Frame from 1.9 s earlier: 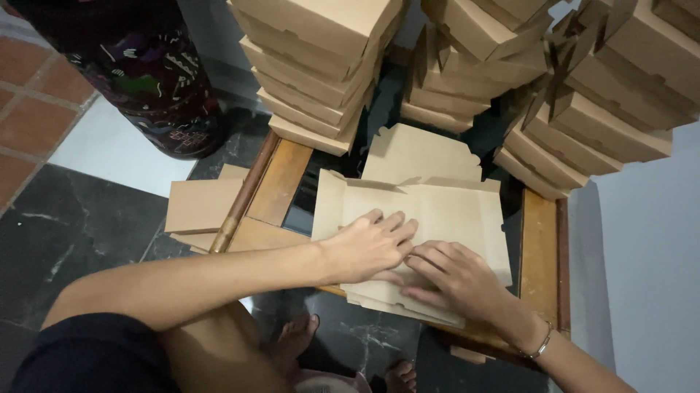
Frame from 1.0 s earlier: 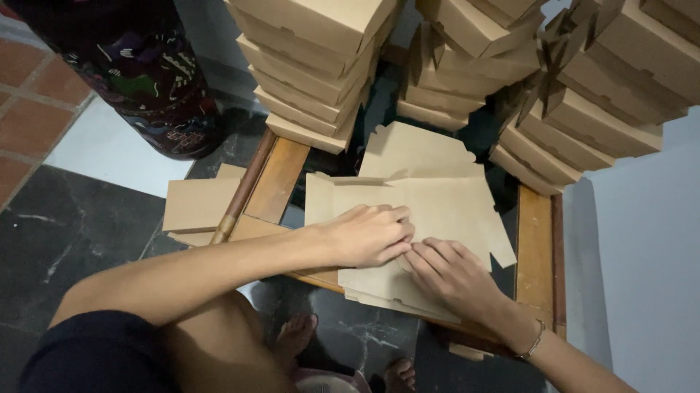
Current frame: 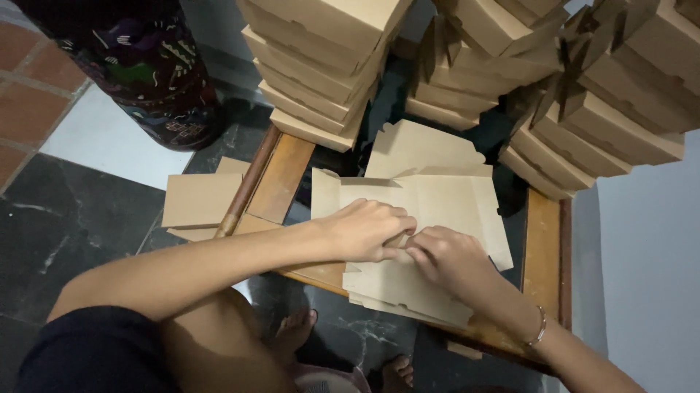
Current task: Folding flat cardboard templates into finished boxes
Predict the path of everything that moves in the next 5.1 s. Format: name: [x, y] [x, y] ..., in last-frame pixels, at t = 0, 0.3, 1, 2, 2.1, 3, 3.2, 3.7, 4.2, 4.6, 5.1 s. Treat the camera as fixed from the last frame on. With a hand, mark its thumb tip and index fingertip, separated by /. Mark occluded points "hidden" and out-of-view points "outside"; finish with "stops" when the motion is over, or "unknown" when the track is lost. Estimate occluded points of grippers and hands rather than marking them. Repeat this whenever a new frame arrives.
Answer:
brown cardboard box template: [408, 214] [409, 210] [404, 209] [404, 210] [407, 210] [386, 208] [373, 207] [366, 209] stops
left hand: [394, 255]/[402, 233] [401, 247]/[402, 225] [392, 280]/[371, 250] [390, 263]/[374, 248] [394, 255]/[376, 249] [364, 235]/[390, 230] [347, 231]/[373, 227] [381, 242]/[376, 239] [379, 243]/[383, 244] [399, 273]/[398, 247] [395, 258]/[402, 257]
right hand: [412, 248]/[417, 254] [410, 247]/[419, 251] [402, 245]/[426, 221] [402, 243]/[423, 221] [404, 250]/[429, 227] [442, 281]/[447, 229] [441, 276]/[444, 236] [426, 286]/[430, 245] [428, 266]/[426, 244] [427, 261]/[420, 245] [431, 265]/[419, 249]

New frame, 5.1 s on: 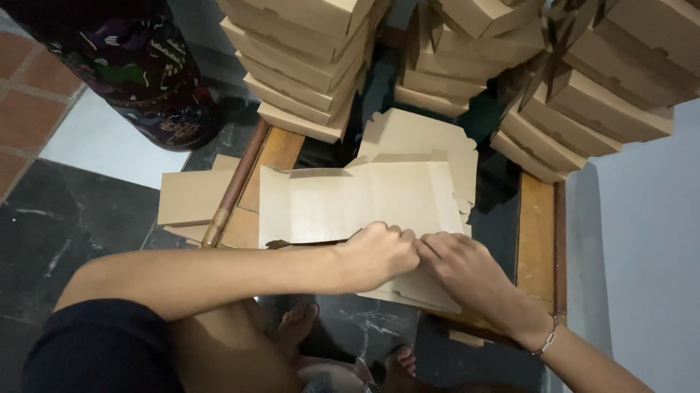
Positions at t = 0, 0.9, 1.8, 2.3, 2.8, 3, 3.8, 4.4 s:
brown cardboard box template: [360, 203] [360, 206] [365, 205] [365, 202] [367, 188] stops
left hand: [393, 253]/[400, 251] [399, 240]/[391, 240] [403, 253]/[405, 254] [389, 231]/[392, 230] [390, 226]/[381, 212] [386, 220]/[373, 204] [384, 212]/[376, 207] [390, 215]/[376, 204]
right hand: [431, 259]/[417, 243] [427, 249]/[435, 248] [431, 256]/[429, 243] [423, 240]/[434, 243] [427, 241]/[447, 226] [426, 238]/[442, 222] [401, 233]/[418, 207] [382, 233]/[402, 190]

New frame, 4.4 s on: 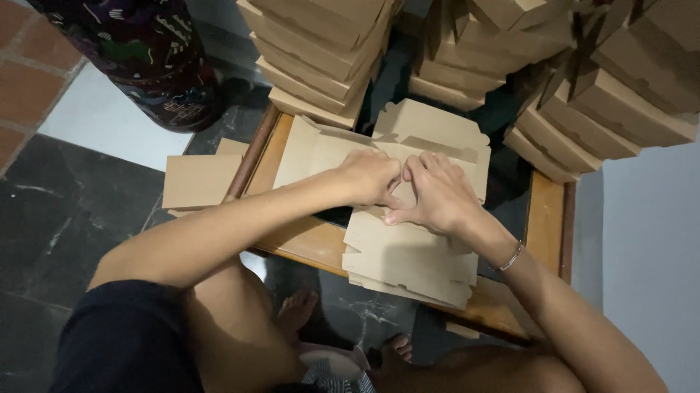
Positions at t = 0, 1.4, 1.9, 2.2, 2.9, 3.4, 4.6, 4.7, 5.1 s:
brown cardboard box template: [375, 175] [372, 173] [371, 173] [376, 176] [371, 173] [360, 175] [344, 177] stops
left hand: [396, 207]/[382, 195] [397, 209]/[378, 193] [396, 206]/[377, 192] [398, 209]/[381, 191] [410, 220]/[403, 200] [395, 207]/[389, 207] [422, 203]/[411, 207] [423, 203]/[413, 207] [429, 204]/[414, 211]
right hand: [387, 225]/[410, 182] [428, 234]/[445, 159] [433, 234]/[447, 166] [336, 374]/[341, 363] [310, 375]/[312, 358] [343, 323]/[329, 306] [446, 222]/[445, 204] [447, 224]/[447, 204] [457, 212]/[453, 201]

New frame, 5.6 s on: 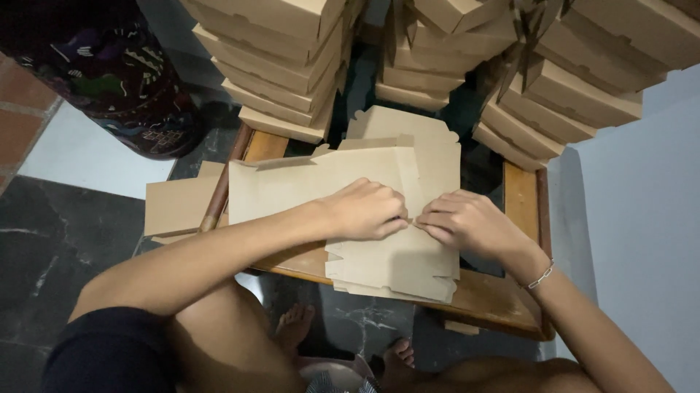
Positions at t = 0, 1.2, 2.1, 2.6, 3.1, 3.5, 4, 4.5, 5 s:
left hand: [401, 219]/[389, 226] [399, 229]/[399, 233] [402, 220]/[395, 229] [404, 224]/[396, 232] [403, 224]/[395, 234] [403, 223]/[395, 234] [407, 227]/[398, 236] [414, 217]/[408, 214] [385, 224]/[390, 151]
right hand: [425, 225]/[428, 223] [415, 229]/[429, 203] [424, 228]/[445, 202] [422, 231]/[442, 207] [420, 226]/[416, 134] [419, 231]/[410, 163] [422, 233]/[410, 170] [413, 232]/[413, 166] [413, 235]/[415, 171]

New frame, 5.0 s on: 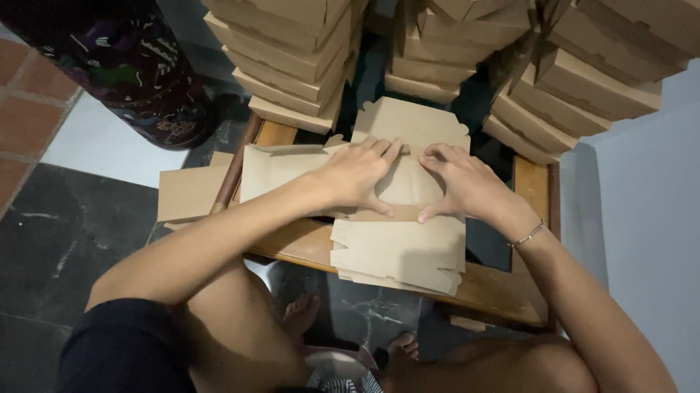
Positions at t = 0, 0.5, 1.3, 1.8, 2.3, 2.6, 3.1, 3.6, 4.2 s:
brown cardboard box template: [337, 183] [337, 184] [341, 179] [347, 177] [350, 176] [349, 172] [358, 189] [389, 189] [433, 171]
left hand: [391, 214]/[398, 141] [392, 215]/[391, 166] [350, 168]/[373, 150] [366, 161]/[375, 143] [376, 161]/[375, 151] [370, 148]/[375, 135] [361, 151]/[369, 148] [376, 156]/[388, 142] [374, 144]/[396, 129]
right hand: [419, 225]/[423, 162] [390, 230]/[397, 155] [402, 218]/[409, 157] unknown

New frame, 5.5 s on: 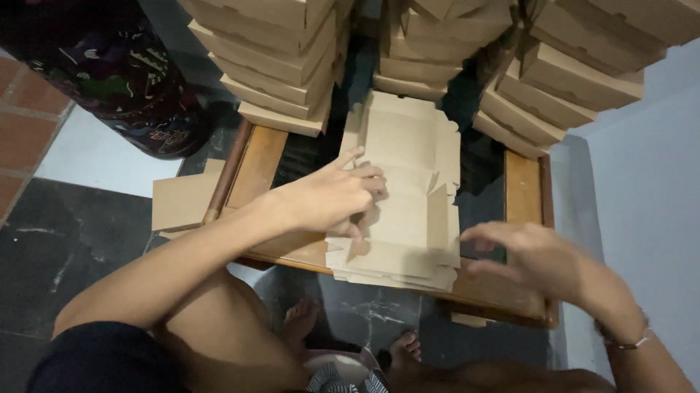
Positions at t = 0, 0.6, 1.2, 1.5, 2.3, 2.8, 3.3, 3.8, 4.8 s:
brown cardboard box template: [396, 188] [428, 183] [425, 192] [390, 241] [379, 218] [376, 220] [376, 219] [374, 215] [383, 190]
left hand: [351, 240]/[362, 212] [455, 197]/[446, 213] [452, 200]/[463, 189] [454, 208]/[460, 198] [427, 168]/[429, 150] [425, 165]/[432, 148] [422, 164]/[430, 147] [426, 159]/[434, 142] [438, 183]/[452, 166]
right hand: [473, 273]/[462, 245] [555, 211]/[558, 177] [492, 176]/[490, 176] [486, 204]/[494, 212] [428, 151]/[436, 130] [436, 154]/[443, 134] [437, 154]/[448, 128] [457, 151]/[437, 115] [455, 159]/[447, 135]

